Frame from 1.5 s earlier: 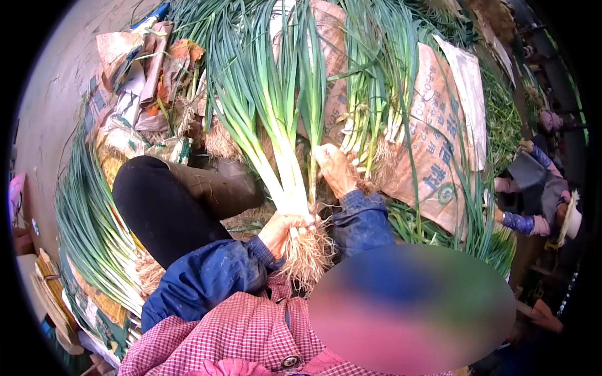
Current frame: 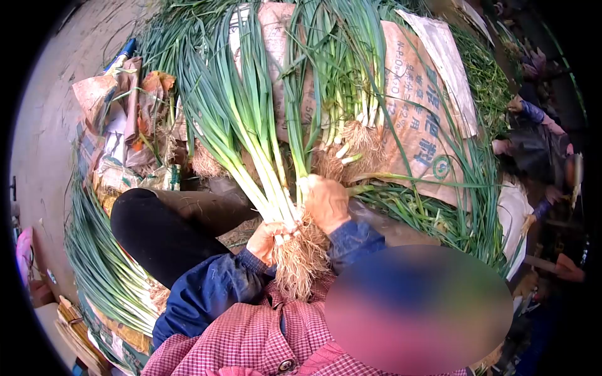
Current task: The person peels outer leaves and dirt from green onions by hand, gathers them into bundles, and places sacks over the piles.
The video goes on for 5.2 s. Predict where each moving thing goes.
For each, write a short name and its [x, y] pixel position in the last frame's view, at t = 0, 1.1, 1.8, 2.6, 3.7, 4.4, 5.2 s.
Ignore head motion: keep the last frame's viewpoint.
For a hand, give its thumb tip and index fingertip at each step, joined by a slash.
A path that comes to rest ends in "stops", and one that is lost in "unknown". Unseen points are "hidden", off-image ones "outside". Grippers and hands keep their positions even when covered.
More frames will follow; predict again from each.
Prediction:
large bunch of green onions: [259, 150] [246, 158] [237, 162] [242, 156] [240, 140] [243, 156] [255, 182]
left hand: [286, 229]/[297, 221] [279, 235]/[297, 221] [248, 226]/[275, 209] [272, 226]/[284, 215] [261, 216]/[281, 194] [271, 219]/[283, 209] [268, 225]/[281, 212]
right hand: [309, 185]/[312, 190] [307, 166]/[302, 165] [307, 195]/[307, 189] [292, 171]/[290, 174] [330, 115]/[342, 111] [277, 167]/[289, 163] [309, 202]/[312, 172]

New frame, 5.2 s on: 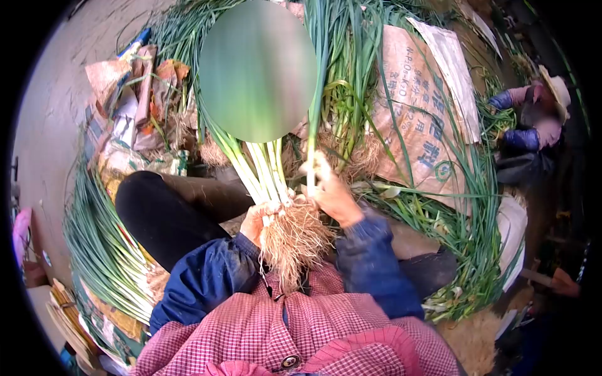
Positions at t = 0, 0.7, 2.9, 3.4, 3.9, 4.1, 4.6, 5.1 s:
large bunch of green onions: [265, 167] [268, 132] hidden hidden [254, 147] [257, 147] [251, 147] [235, 136]
left hand: [275, 210]/[288, 199] [272, 209]/[300, 191] unknown
right hand: [315, 191]/[320, 162] [337, 147]/[344, 145] [303, 145]/[296, 145] [300, 159]/[310, 166] [353, 187]/[354, 172] [293, 129]/[307, 123] [294, 152]/[294, 154] [300, 192]/[288, 190]

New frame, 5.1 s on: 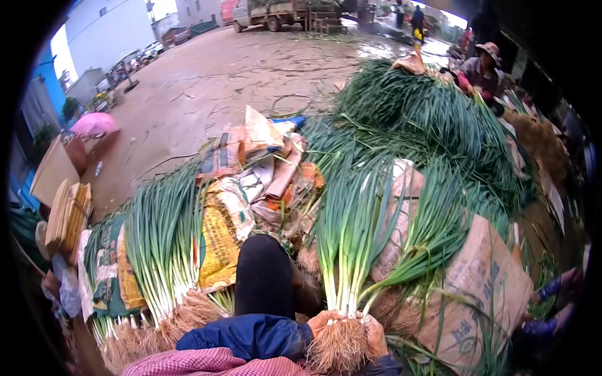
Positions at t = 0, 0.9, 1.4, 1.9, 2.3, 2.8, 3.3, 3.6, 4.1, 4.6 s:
large bunch of green onions: [346, 263] [358, 263] [372, 280] [358, 277] [341, 275] [352, 279] [329, 258] [311, 244] [305, 248] [307, 211]
left hand: [341, 317]/[353, 318] [354, 320]/[367, 320] [369, 321]/[377, 319] [360, 329]/[366, 332] [352, 322]/[358, 324] [328, 322]/[354, 324] [280, 304]/[319, 290] [242, 284]/[275, 267] [266, 292]/[291, 279] [292, 302]/[311, 287]
right hand: [363, 320]/[355, 315] [365, 319]/[375, 306] [372, 302]/[373, 304] [359, 330]/[358, 328] [356, 329]/[348, 330] [441, 361]/[447, 352] [440, 275]/[438, 275] [442, 279]/[447, 273] [438, 296]/[447, 295] [457, 339]/[473, 335]

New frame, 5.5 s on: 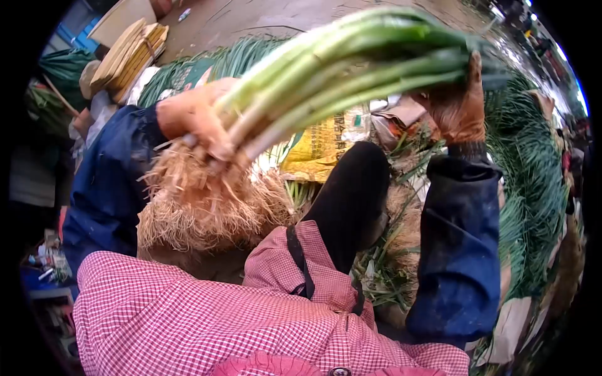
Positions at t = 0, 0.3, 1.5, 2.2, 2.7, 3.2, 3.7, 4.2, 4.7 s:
large bunch of green onions: [306, 85] [225, 106] hidden hidden hidden hidden hidden hidden hidden
left hand: [230, 160]/[276, 121] [205, 162]/[212, 148] [402, 185]/[395, 184] [427, 290]/[431, 284] [430, 295]/[432, 292] unknown
right hand: [474, 57]/[431, 48] [436, 136]/[431, 132] outside [439, 285]/[436, 285] [456, 272]/[453, 266] unknown

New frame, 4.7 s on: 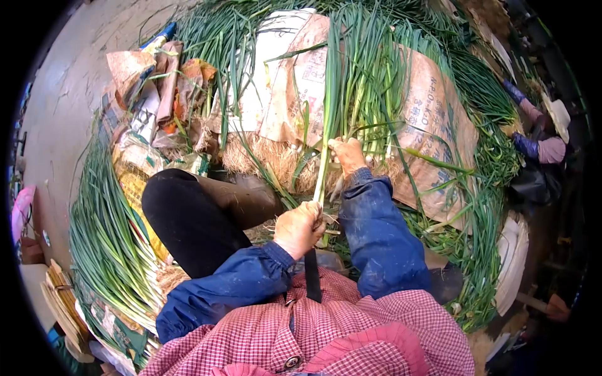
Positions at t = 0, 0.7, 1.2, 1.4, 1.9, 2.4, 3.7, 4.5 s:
small bunch of green onions: [327, 141] [327, 148] [319, 147] [322, 139] [318, 131] [336, 135] [329, 134] [318, 151]
left hand: [322, 220]/[314, 215] [316, 210]/[316, 204] [314, 212]/[319, 209] [317, 214]/[319, 213] [323, 204]/[329, 195] [339, 201]/[340, 194] [323, 213]/[326, 213] [330, 208]/[326, 202]
right hand: [334, 143]/[336, 146] [417, 218]/[409, 216] [333, 163]/[329, 166] [330, 159]/[327, 160] [360, 188]/[360, 197] [405, 242]/[401, 255] [324, 186]/[316, 189] [339, 154]/[348, 156]

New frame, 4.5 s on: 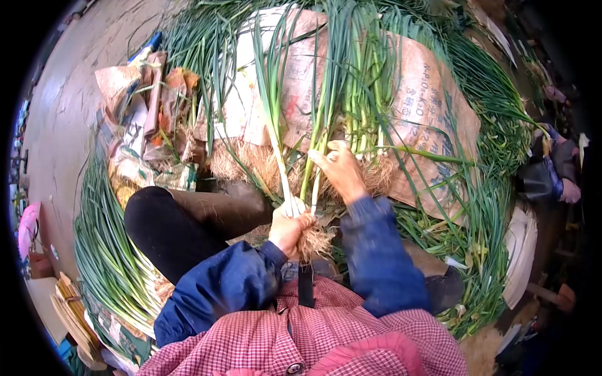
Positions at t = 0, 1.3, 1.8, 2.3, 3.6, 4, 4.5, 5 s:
small bunch of green onions: [296, 155] [297, 162] [311, 152] [313, 162] [298, 168] [302, 167] [302, 168] [296, 148]
left hand: [313, 215]/[308, 209] [301, 222]/[308, 216] [314, 219]/[319, 208] [315, 220]/[319, 222] [303, 211]/[311, 223] [304, 209]/[315, 216] [298, 206]/[314, 220] [302, 205]/[323, 216]
right hand: [319, 156]/[331, 157] [338, 178]/[325, 173] [372, 185]/[361, 181] [353, 182]/[344, 175] [333, 157]/[325, 159] [331, 189]/[326, 192] [309, 221]/[313, 213] [328, 249]/[323, 243]

